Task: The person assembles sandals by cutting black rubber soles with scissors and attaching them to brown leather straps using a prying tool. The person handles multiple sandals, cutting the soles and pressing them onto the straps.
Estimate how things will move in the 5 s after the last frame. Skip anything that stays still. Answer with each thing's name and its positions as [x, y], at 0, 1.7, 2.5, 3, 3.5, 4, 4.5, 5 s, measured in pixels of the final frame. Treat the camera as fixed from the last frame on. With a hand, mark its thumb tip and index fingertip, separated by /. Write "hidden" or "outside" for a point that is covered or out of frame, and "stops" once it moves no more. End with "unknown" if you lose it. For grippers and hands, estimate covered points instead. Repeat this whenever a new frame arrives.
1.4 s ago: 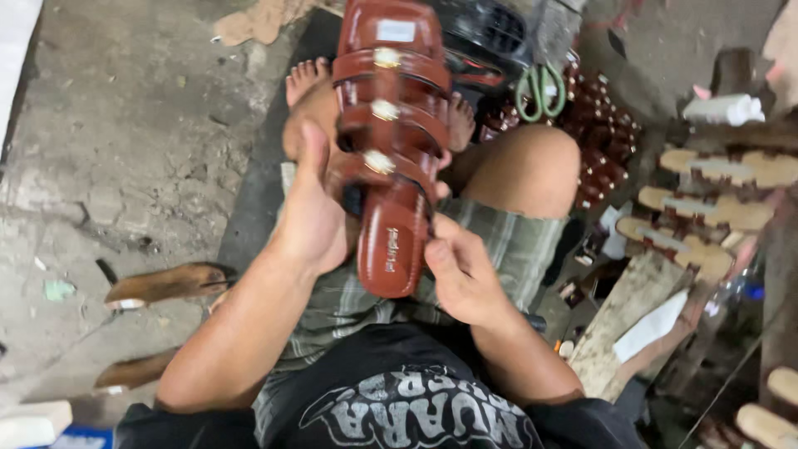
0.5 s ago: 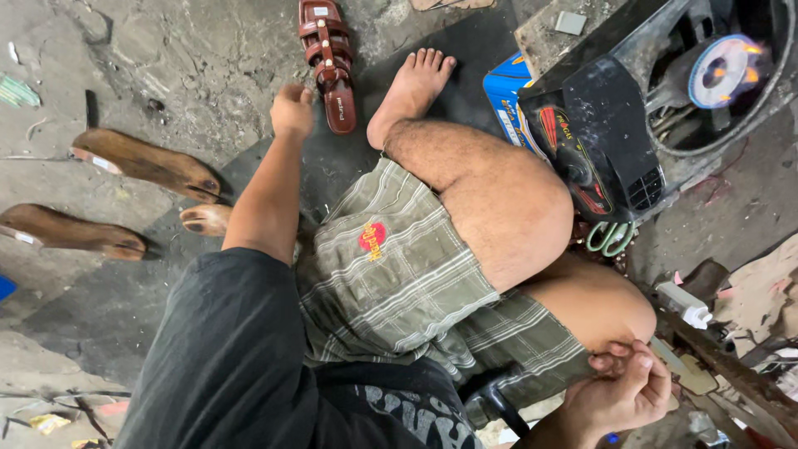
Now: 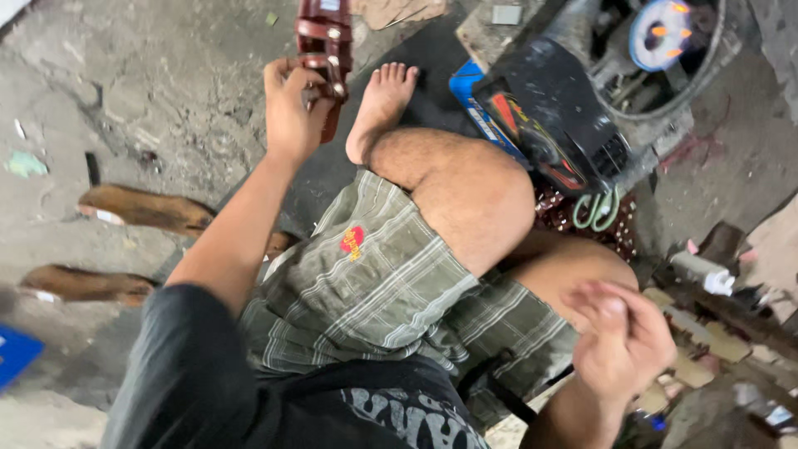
black rubber sole: [567, 112] [567, 112] hidden hidden hidden [588, 39] [739, 10] outside
black rubber sole: hidden hidden hidden [461, 361] [484, 400] [542, 398] [681, 142] [634, 79]
left hand: [323, 104]/[317, 85] [588, 211]/[600, 193] unknown
right hand: [609, 296]/[599, 286] [624, 236]/[634, 243] [464, 340]/[466, 342] [459, 342]/[438, 337] [474, 385]/[467, 378] [503, 418]/[503, 399] [676, 218]/[673, 157] [709, 133]/[704, 135]

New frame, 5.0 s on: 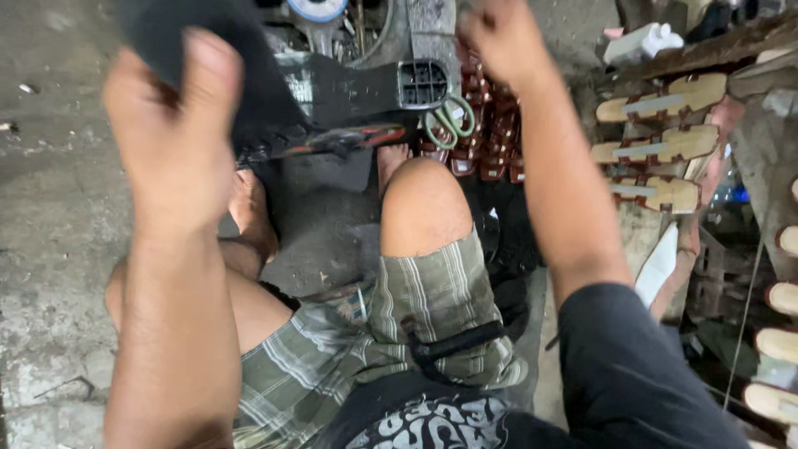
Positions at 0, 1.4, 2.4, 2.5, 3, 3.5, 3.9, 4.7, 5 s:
green-handled scissors: [446, 105] [430, 398] [456, 401] [458, 405] [478, 385] [465, 392] [470, 391] [463, 390] [444, 382]
black rubber sole: [212, 62] [353, 429] [363, 432] [365, 439] [281, 412] [242, 396] [238, 387] [272, 307] [281, 307]
left hand: [220, 51]/[217, 34] [365, 445]/[359, 391] outside/[397, 413] outside/[398, 416] [392, 442]/[386, 339] [386, 426]/[400, 332] [374, 406]/[415, 329] [338, 378]/[314, 308] [361, 379]/[338, 320]
right hand: [451, 57]/[459, 55] [424, 413]/[437, 348] [450, 411]/[461, 348] [453, 413]/[464, 352] [471, 388]/[499, 343] [485, 392]/[491, 342] [506, 391]/[507, 344] [452, 387]/[445, 348] [439, 404]/[445, 357]

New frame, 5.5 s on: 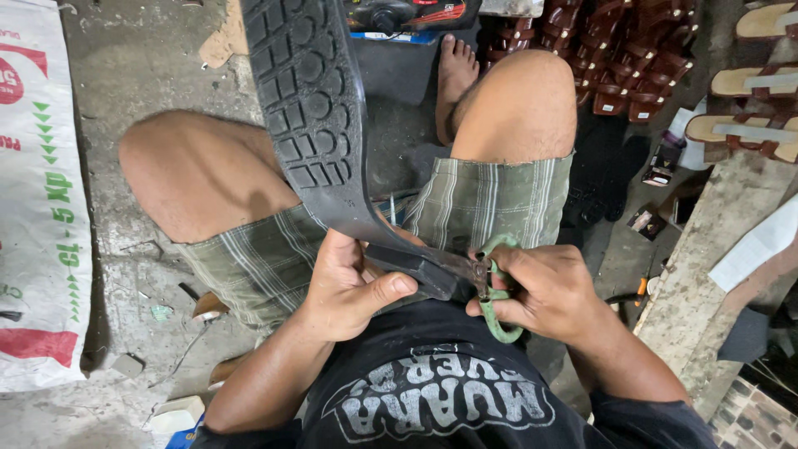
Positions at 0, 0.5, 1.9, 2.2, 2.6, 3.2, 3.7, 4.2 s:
green-handled scissors: [481, 277] [486, 279] [475, 263] [512, 278] [510, 294] [512, 300] [520, 284] [530, 284]
black rubber sole: [334, 181] [369, 179] [374, 261] [384, 283] [396, 299] [413, 310] [426, 285] [298, 218]
left hand: [409, 285]/[393, 231] [424, 296]/[412, 247] [393, 267]/[405, 238] [409, 297]/[420, 270] [424, 314]/[441, 283] [426, 329]/[454, 292] [444, 311]/[437, 278] [438, 303]/[420, 281]
right hand: [467, 313]/[484, 258] [472, 319]/[490, 261] [464, 299]/[483, 250] [511, 303]/[529, 250] [521, 325]/[527, 264] [514, 334]/[524, 269] [517, 311]/[545, 255] [541, 305]/[562, 256]

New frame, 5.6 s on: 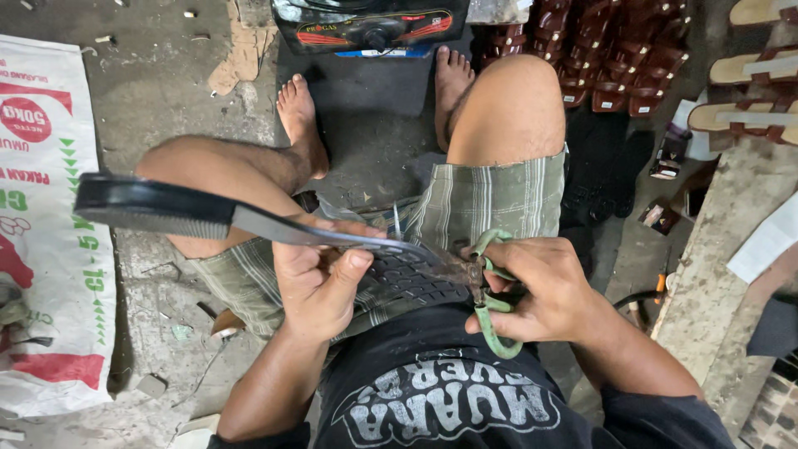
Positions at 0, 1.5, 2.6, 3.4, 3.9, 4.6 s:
green-handled scissors: [474, 274] [476, 290] [465, 285] [457, 285] [464, 253] [560, 20]
black rubber sole: [293, 232] [330, 252] [360, 250] [386, 269] [353, 249] [351, 150]
left hand: [362, 255]/[328, 225] [391, 283]/[387, 268] [382, 274]/[384, 257] [396, 283]/[397, 264] [355, 264]/[354, 228] [346, 183]/[335, 142]
right hand: [470, 329]/[485, 259] [473, 334]/[484, 269] [473, 332]/[474, 274] [461, 326]/[458, 277] [464, 287]/[441, 260] [552, 38]/[574, 28]

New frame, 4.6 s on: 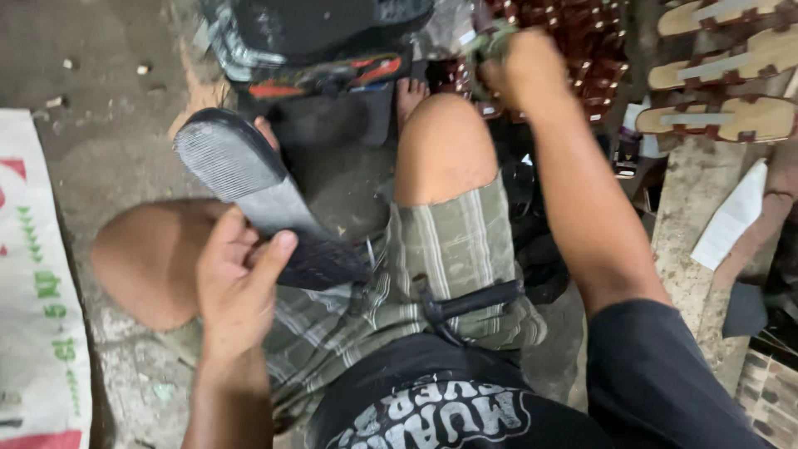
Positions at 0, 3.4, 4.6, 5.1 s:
green-handled scissors: [489, 44] [433, 45] stops
black rubber sole: [277, 215] [439, 235] stops
brown strapped sandal upper with tan underside: [717, 120] [699, 63] hidden hidden
left hand: [289, 235]/[275, 195] [385, 168]/[367, 116] [372, 107]/[334, 56] [375, 108]/[341, 56]
right hand: [482, 62]/[500, 51] [723, 100]/[736, 85] unknown

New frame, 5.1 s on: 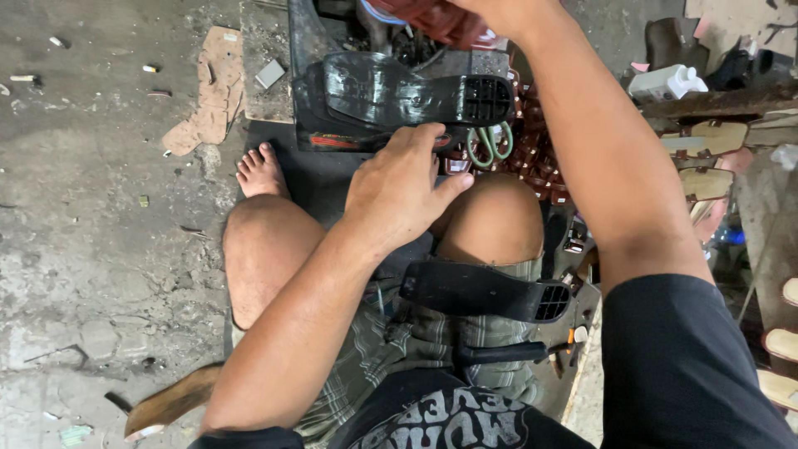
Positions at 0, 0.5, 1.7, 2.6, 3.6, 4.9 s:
black rubber sole: [484, 292] [484, 292] [650, 285] [465, 392] [464, 401] [470, 318]
brown strapped sandal upper with tan underside: hidden [460, 89] [423, 346] [435, 402] [417, 376] [447, 307]
left hand: [467, 179]/[436, 127] [396, 93]/outside [389, 305]/[396, 264] [418, 414]/[451, 342] [476, 420]/[459, 351] [440, 374]/[415, 354]

